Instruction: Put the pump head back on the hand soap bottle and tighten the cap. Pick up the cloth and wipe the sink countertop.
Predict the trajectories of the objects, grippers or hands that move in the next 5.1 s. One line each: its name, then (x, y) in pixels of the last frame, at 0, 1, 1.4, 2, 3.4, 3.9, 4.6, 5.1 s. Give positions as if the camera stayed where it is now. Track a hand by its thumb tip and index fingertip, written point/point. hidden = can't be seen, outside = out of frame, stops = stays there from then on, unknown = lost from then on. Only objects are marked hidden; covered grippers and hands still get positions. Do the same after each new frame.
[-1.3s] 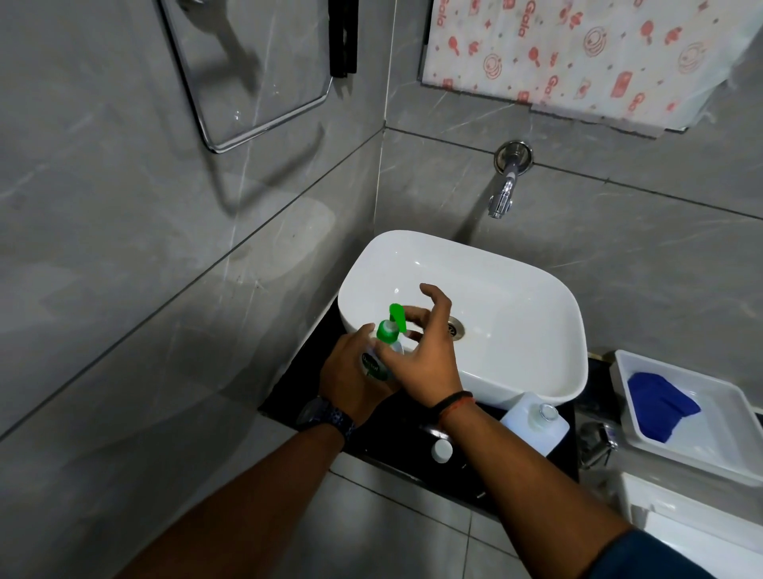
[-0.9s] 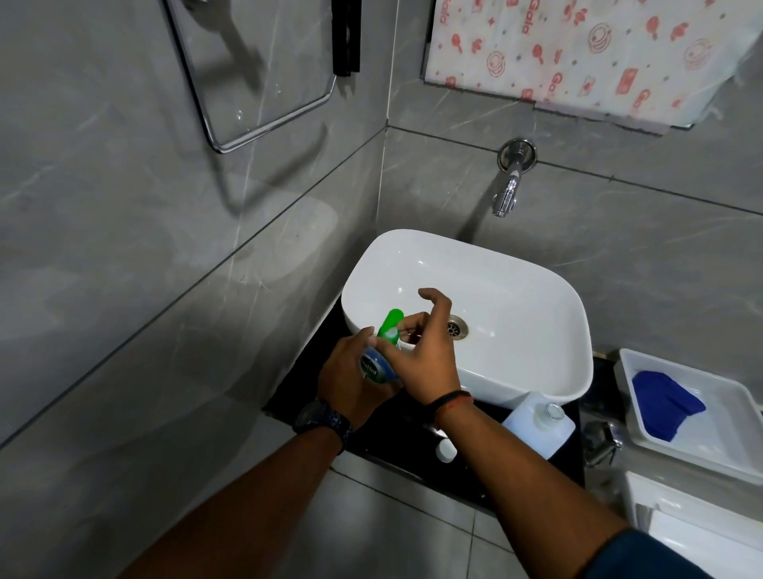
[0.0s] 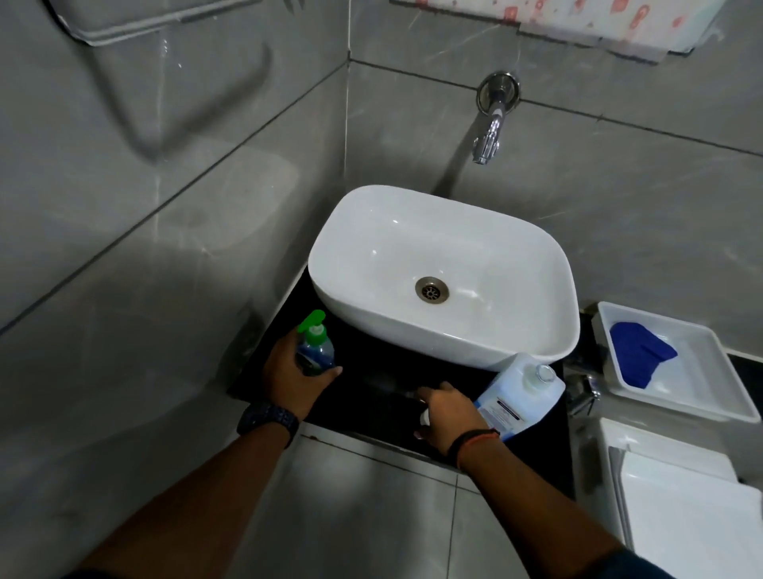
white refill bottle with blue liquid: (520, 399) (542, 408) (535, 409) (533, 415) (541, 412) (698, 350) (727, 341) (707, 336)
small white bottle cap: (426, 417) (560, 373) (551, 375) (556, 382) (562, 381) (733, 311) (757, 323) (745, 316)
left hand: (344, 371)/(312, 330) (532, 429)/(530, 364) (524, 421)/(529, 372) (540, 430)/(532, 368) (552, 428)/(536, 379) (743, 373)/(710, 310) (654, 345)/(624, 305) (634, 355)/(617, 310)
right hand: (420, 430)/(418, 401) (559, 383)/(535, 359) (546, 387)/(526, 362) (538, 388)/(549, 370) (591, 390)/(593, 392) (648, 369)/(713, 361) (707, 345)/(745, 354) (674, 342)/(702, 361)

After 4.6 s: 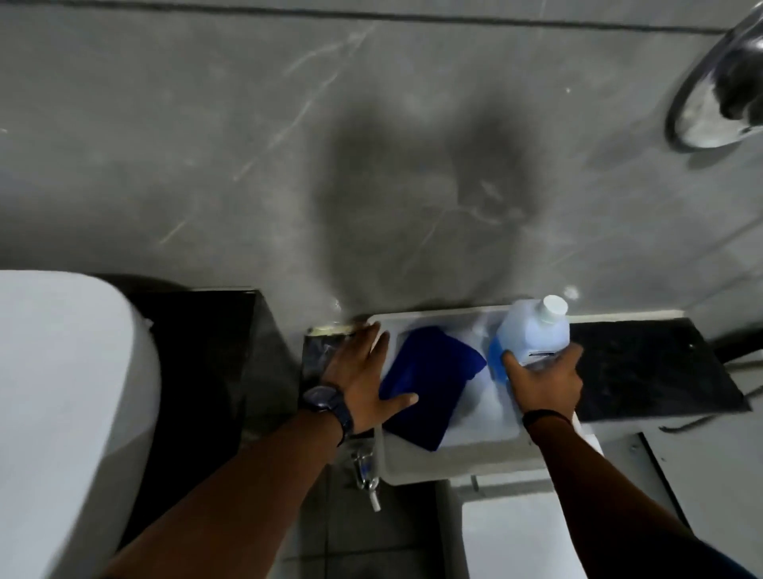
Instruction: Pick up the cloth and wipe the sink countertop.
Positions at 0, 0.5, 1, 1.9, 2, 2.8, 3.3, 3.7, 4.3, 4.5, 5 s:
white refill bottle with blue liquid: (529, 337) (514, 325) stops
small white bottle cap: (553, 307) (538, 299) stops
blue cloth: (432, 382) (432, 382) (429, 376) outside outside outside outside outside outside outside (385, 558)
left hand: (416, 394)/(383, 325) (413, 397)/(385, 328) (387, 408)/(374, 358) outside outside outside outside outside outside outside outside/(335, 555)
right hand: (504, 352)/(553, 351) (465, 356)/(509, 370) (431, 358)/(443, 348) outside outside outside outside outside outside outside (426, 512)/(421, 521)

